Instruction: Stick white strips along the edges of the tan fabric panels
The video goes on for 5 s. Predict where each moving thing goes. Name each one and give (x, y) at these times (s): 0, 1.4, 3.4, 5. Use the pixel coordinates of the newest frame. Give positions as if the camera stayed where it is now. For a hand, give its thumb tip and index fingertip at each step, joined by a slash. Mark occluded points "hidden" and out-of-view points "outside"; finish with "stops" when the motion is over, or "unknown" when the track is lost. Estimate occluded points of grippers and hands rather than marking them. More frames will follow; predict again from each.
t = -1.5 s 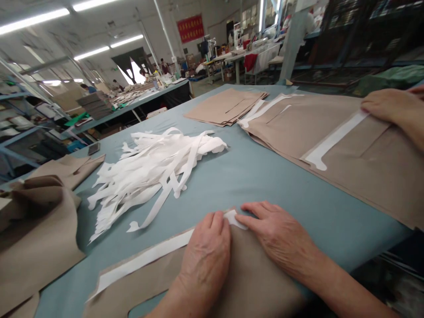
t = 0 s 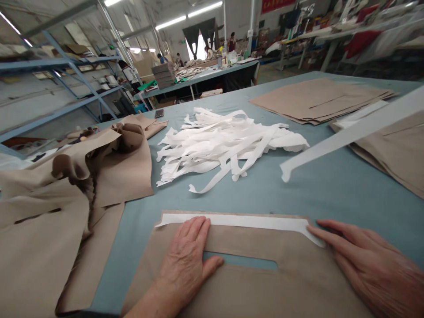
white fabric strip: (238, 222) (239, 225) (233, 230) (194, 228)
left hand: (216, 257)/(209, 221) (241, 239)/(249, 231) (217, 272)/(221, 258) (153, 261)/(163, 227)
right hand: (334, 246)/(309, 229) (376, 246)/(352, 234) (241, 236)/(240, 231) (180, 233)/(194, 225)

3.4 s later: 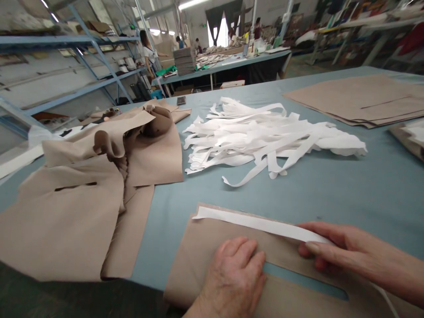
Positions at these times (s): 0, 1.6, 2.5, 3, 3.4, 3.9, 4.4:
white fabric strip: (282, 230) (249, 223) (255, 258) (255, 250) (252, 250) (252, 251) (248, 250)
left hand: (264, 270)/(267, 256) (202, 248)/(204, 216) (192, 234)/(186, 213) (192, 236)/(191, 218) stops
right hand: (300, 239)/(286, 232) (238, 225)/(238, 218) (208, 221)/(211, 227) (208, 210)/(209, 216) (206, 210)/(208, 217) (209, 209)/(208, 214) (209, 208)/(208, 213)

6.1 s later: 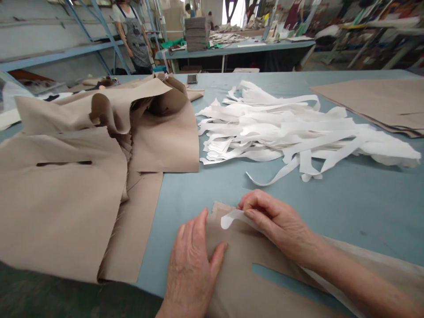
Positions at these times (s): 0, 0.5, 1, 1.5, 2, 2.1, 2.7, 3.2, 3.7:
white fabric strip: (311, 275) (225, 220) (224, 216) (222, 216) (220, 214) stops
left hand: (216, 237)/(205, 212) (215, 238)/(210, 212) (215, 240)/(217, 217) (216, 239)/(217, 218) (214, 238)/(212, 218) (215, 239)/(214, 219) (220, 242)/(220, 227) (220, 241)/(220, 222) (215, 227)/(221, 213)
right hand: (246, 208)/(248, 218) (230, 212)/(234, 221) (230, 208)/(231, 216) (229, 207)/(230, 214) (229, 206)/(230, 213) (229, 206)/(230, 213) (230, 207)/(230, 213) (229, 207)/(229, 213) (230, 208)/(226, 211)

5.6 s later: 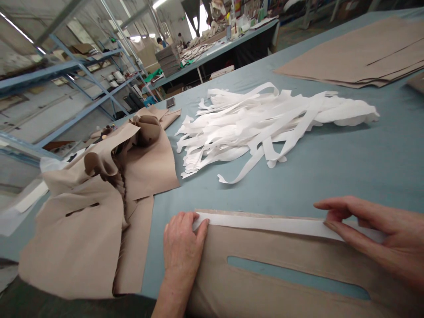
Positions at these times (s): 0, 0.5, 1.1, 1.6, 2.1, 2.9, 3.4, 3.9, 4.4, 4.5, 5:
white fabric strip: (288, 226) (293, 233) (270, 207) (256, 181) (295, 231) (271, 228) (265, 225) stops
left hand: (202, 219)/(197, 222) (201, 219)/(202, 220) (209, 220)/(194, 201) (209, 221)/(192, 201) (209, 233)/(200, 215) (210, 234)/(205, 219) stops

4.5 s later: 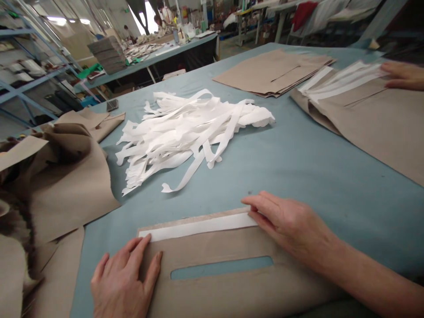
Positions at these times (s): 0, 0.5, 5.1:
white fabric strip: (207, 225) (206, 224) (216, 223)
left hand: (152, 254)/(147, 236) (152, 254)/(147, 237) (131, 238)/(133, 229)
right hand: (257, 209)/(244, 206) (254, 206)/(242, 203) (291, 239)/(280, 222)

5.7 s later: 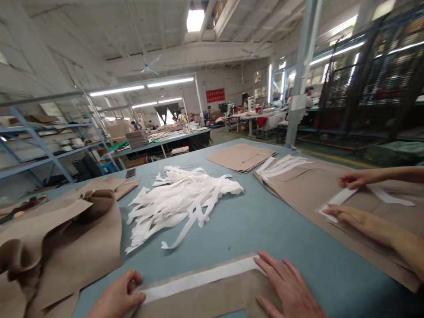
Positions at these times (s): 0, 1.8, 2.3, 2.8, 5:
white fabric strip: (202, 278) (180, 230) (194, 196) (216, 73) (226, 151)
tan fabric panel with slot: (209, 305) (196, 265) (202, 235) (216, 105) (223, 152)
left hand: (138, 298)/(138, 292) (116, 241)/(105, 240) (140, 195)/(140, 198) (180, 86)/(178, 85) (208, 151)/(206, 150)
right hand: (264, 291)/(253, 260) (228, 216)/(235, 224) (233, 185)/(234, 184) (254, 63)/(264, 63) (239, 141)/(238, 140)

